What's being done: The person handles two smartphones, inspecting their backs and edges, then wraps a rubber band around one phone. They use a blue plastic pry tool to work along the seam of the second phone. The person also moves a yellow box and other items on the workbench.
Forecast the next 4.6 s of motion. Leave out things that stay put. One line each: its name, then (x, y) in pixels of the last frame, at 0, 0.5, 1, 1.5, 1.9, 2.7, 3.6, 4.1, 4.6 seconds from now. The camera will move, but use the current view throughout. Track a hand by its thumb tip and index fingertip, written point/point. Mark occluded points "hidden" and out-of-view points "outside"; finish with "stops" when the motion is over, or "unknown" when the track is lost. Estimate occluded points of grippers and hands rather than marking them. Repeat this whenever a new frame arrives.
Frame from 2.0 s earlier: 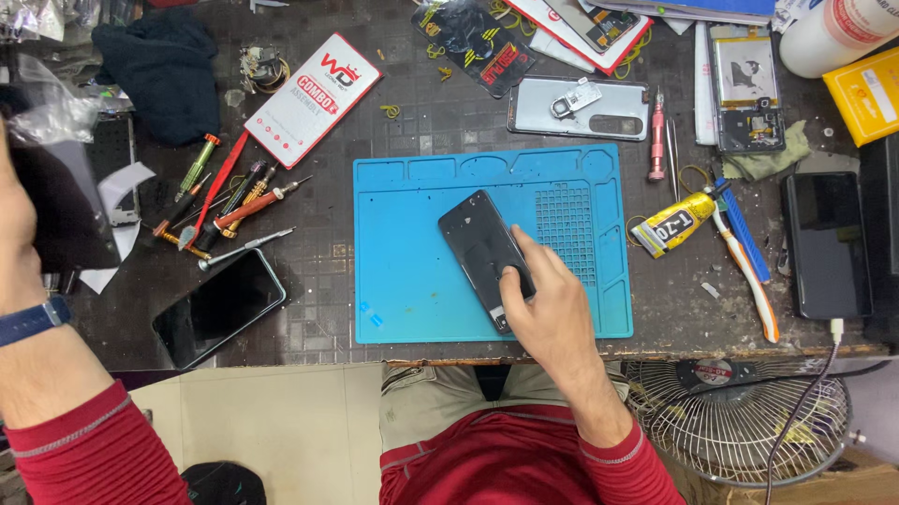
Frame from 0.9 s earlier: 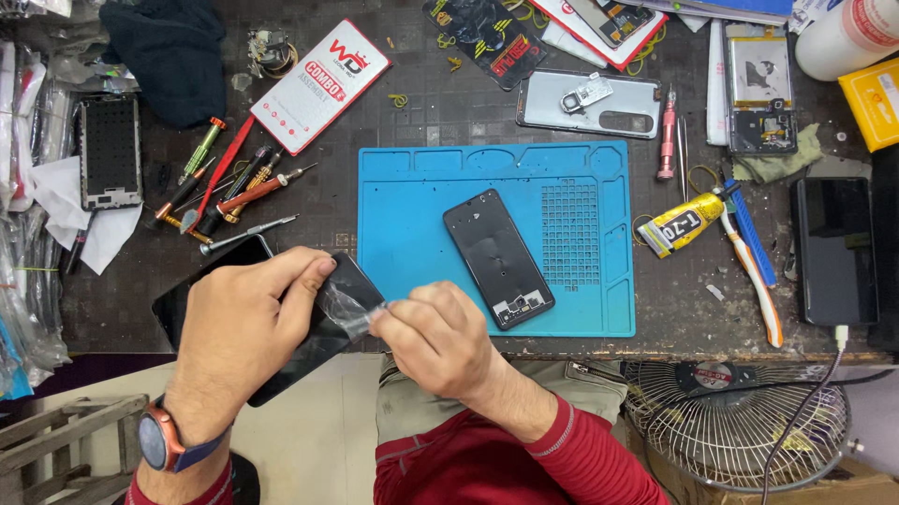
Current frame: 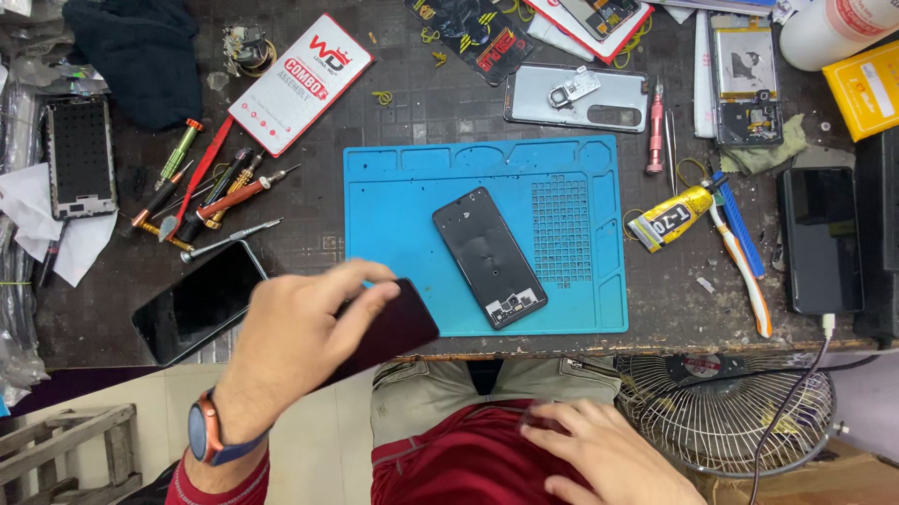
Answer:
new black phone display panel: (372, 332) (509, 406) (491, 331) (505, 307) (513, 303) (488, 304) (487, 247) stops
clear protective film with pale tab: (370, 331) (418, 349) (461, 365) (443, 336) (236, 322) hidden hidden hidden hidden
left hand: (389, 295)/(388, 284) (531, 384)/(520, 374) (449, 372)/(415, 321) (430, 349)/(433, 344) (237, 330)/(209, 334) (463, 305)/(475, 272) (476, 242)/(434, 208) (458, 238)/(427, 202) (461, 238)/(432, 204)
right hand: (544, 481)/(520, 422) (521, 411)/(519, 364) (537, 349)/(536, 304) (554, 329)/(551, 287) (560, 321)/(555, 280) (527, 326)/(530, 282) (479, 296)/(531, 240) (478, 297)/(529, 240) (487, 316)/(533, 243)

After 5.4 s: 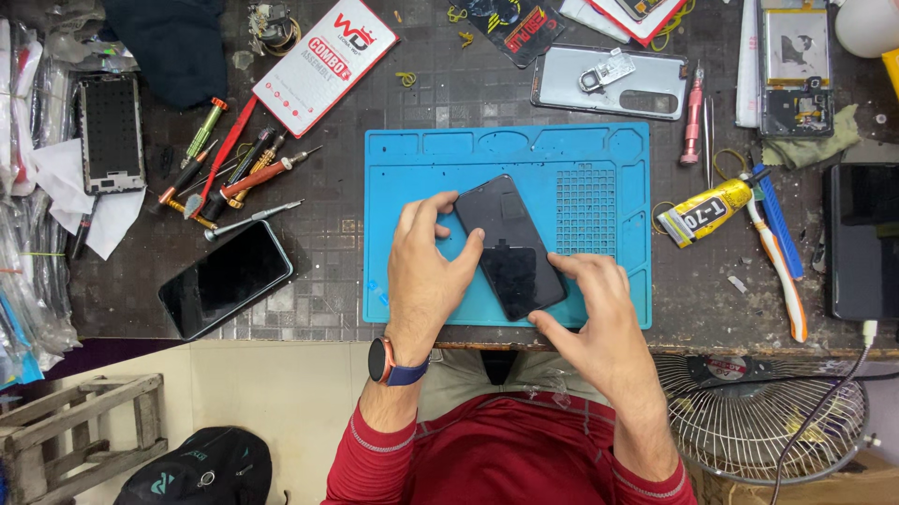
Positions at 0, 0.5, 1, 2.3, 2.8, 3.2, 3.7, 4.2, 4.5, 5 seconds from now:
phone body with open black frame and blue-grey back: (510, 248) (500, 247) (494, 253) (475, 284) (457, 307) (462, 309) (472, 305) (465, 303) (465, 299) (500, 309)
new black phone display panel: (510, 247) (509, 247) (514, 251) (506, 282) (488, 298) (495, 302) (508, 297) (513, 286) (505, 283) (531, 297)
left hand: (479, 236)/(453, 196) (485, 237)/(451, 194) (491, 233)/(472, 198) (477, 254)/(468, 227) (482, 299)/(450, 259) (484, 296)/(452, 262) (504, 280)/(475, 245) (496, 249)/(537, 224) (480, 247)/(517, 221) (480, 276)/(457, 240)
right hand: (534, 319)/(555, 256) (532, 307)/(550, 245) (534, 310)/(562, 255) (542, 306)/(551, 302) (526, 327)/(534, 317) (525, 322)/(537, 304) (534, 302)/(548, 298) (555, 282)/(562, 295) (545, 298)/(543, 296) (560, 318)/(574, 306)

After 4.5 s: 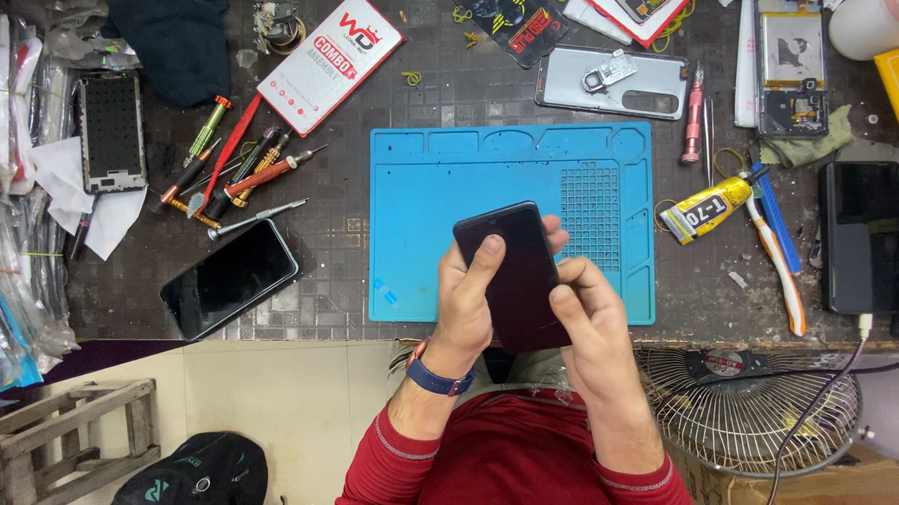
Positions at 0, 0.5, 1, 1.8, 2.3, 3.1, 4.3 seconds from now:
phone body with open black frame and blue-grey back: (514, 278) (542, 287) (547, 294) (537, 282) (601, 279) (561, 291) (546, 206)
new black phone display panel: (514, 278) (541, 291) (539, 290) (537, 288) (597, 285) (561, 295) (546, 209)
left hand: (491, 242)/(525, 217) (490, 271)/(466, 236) (509, 316)/(500, 309) (496, 270)/(484, 253) (537, 296)/(525, 280) (529, 303)/(529, 274) (520, 175)/(511, 152)
right hand: (553, 292)/(551, 290) (569, 311)/(583, 299) (591, 301)/(586, 309) (609, 297)/(589, 266) (634, 281)/(652, 261) (543, 312)/(555, 283) (562, 180)/(559, 149)

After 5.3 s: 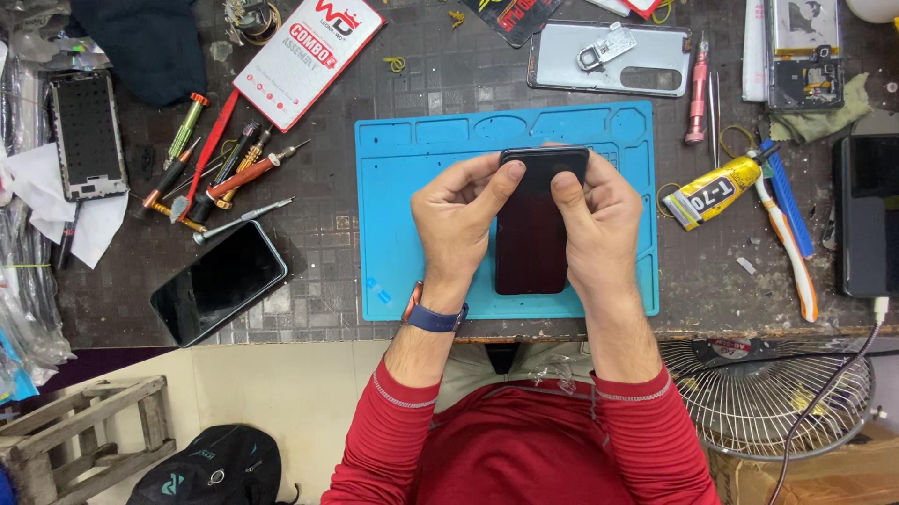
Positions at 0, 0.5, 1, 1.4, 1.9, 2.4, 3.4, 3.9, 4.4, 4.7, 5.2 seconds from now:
phone body with open black frame and blue-grey back: (538, 220) (541, 223) (599, 193) (493, 182) (453, 196) (474, 201) (484, 212) (476, 215) (450, 197) (441, 196) (467, 189)
new black phone display panel: (538, 222) (542, 224) (599, 192) (493, 181) (454, 194) (475, 199) (485, 210) (479, 213) (498, 227) (505, 219) (166, 206)
left hand: (513, 171)/(506, 157) (522, 178)/(520, 171) (554, 226)/(532, 178) (437, 170)/(431, 146) (361, 189)/(430, 120) (400, 179)/(484, 135) (412, 187)/(494, 137) (392, 193)/(486, 148) (391, 189)/(458, 144) (385, 179)/(443, 141) (396, 151)/(469, 121)
right hand: (558, 176)/(550, 149) (574, 173)/(562, 155) (671, 165)/(665, 158) (551, 200)/(577, 160) (483, 280)/(506, 204) (486, 287)/(529, 219) (487, 292)/(548, 234) (491, 294)/(550, 242) (513, 271)/(534, 250) (522, 262)/(522, 245) (149, 236)/(173, 231)

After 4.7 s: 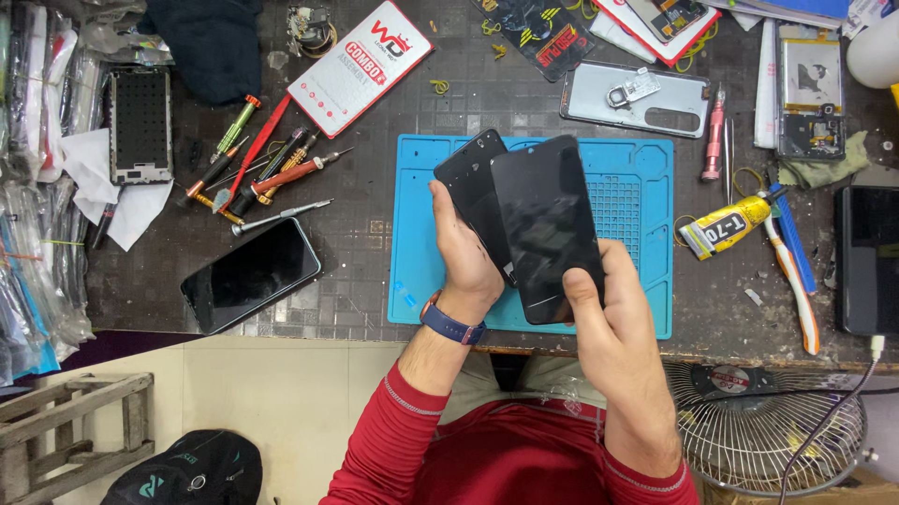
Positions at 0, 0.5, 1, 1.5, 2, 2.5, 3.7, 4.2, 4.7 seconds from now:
phone body with open black frame and blue-grey back: (485, 203) (509, 200) (507, 195) (510, 201) (516, 205) (521, 206) (531, 214) stops
new black phone display panel: (548, 229) (223, 188) (158, 173) stops
old black phone display panel with chipped edge: (667, 17) (667, 17) (667, 17) (678, 8) outside outside (534, 199) (531, 209) (532, 213)
red and white WD Combo box: (657, 28) (657, 28) (657, 28) outside outside (626, 38) stops
left hand: (435, 183)/(491, 154) (448, 158)/(517, 138) (456, 160)/(516, 141) (450, 156)/(521, 138) (459, 156)/(531, 142) (466, 157)/(539, 144) (489, 172)/(556, 159) (474, 170)/(552, 153) (488, 174)/(554, 159)
right hand: (566, 266)/(564, 252) (210, 212)/(228, 211) (235, 129)/(220, 104) (673, 16)/outside (664, 30)/outside (740, 8)/outside (508, 243)/(584, 218) (502, 256)/(578, 231) (507, 262)/(579, 237)

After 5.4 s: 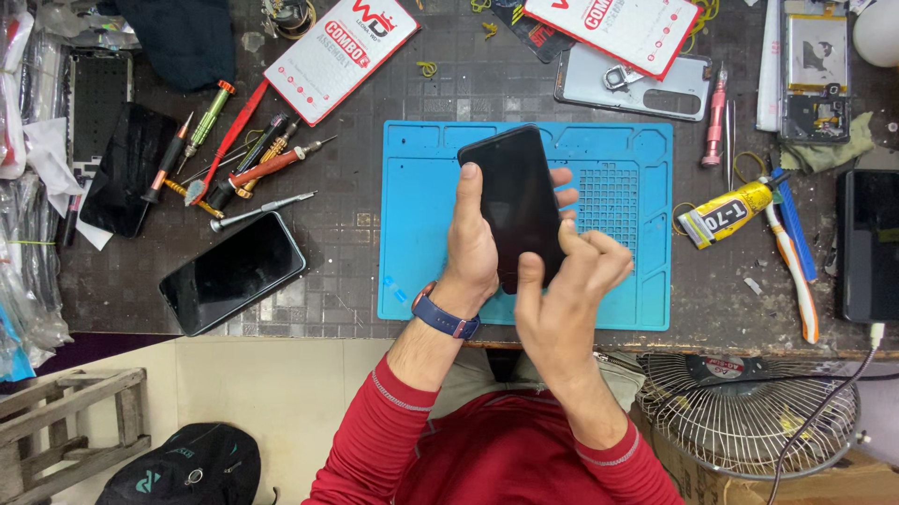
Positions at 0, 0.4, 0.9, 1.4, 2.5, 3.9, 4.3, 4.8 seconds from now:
phone body with open black frame and blue-grey back: (515, 209) (511, 211) (516, 213) (527, 224) (557, 220) (557, 217) (572, 229) (575, 236)
old black phone display panel with chipped edge: (515, 208) (509, 211) (514, 213) (527, 224) (557, 220) (557, 217) (572, 229) (575, 236)
yellow rubber band: (684, 215) (684, 215) (684, 215) (684, 215) (684, 215) (681, 218) (658, 229) (633, 241)
left hand: (463, 165)/(536, 153) (473, 170)/(537, 177) (504, 177)/(535, 169) (527, 179)/(554, 174) (555, 210)/(585, 176) (560, 209)/(598, 206) (572, 224)/(607, 229) (576, 232)/(608, 246)
right hand: (525, 253)/(566, 229) (552, 254)/(571, 246) (557, 256)/(574, 249) (561, 260)/(564, 249) (577, 255)/(562, 252) (679, 235)/(688, 240) (661, 247)/(662, 241) (630, 240)/(618, 246)

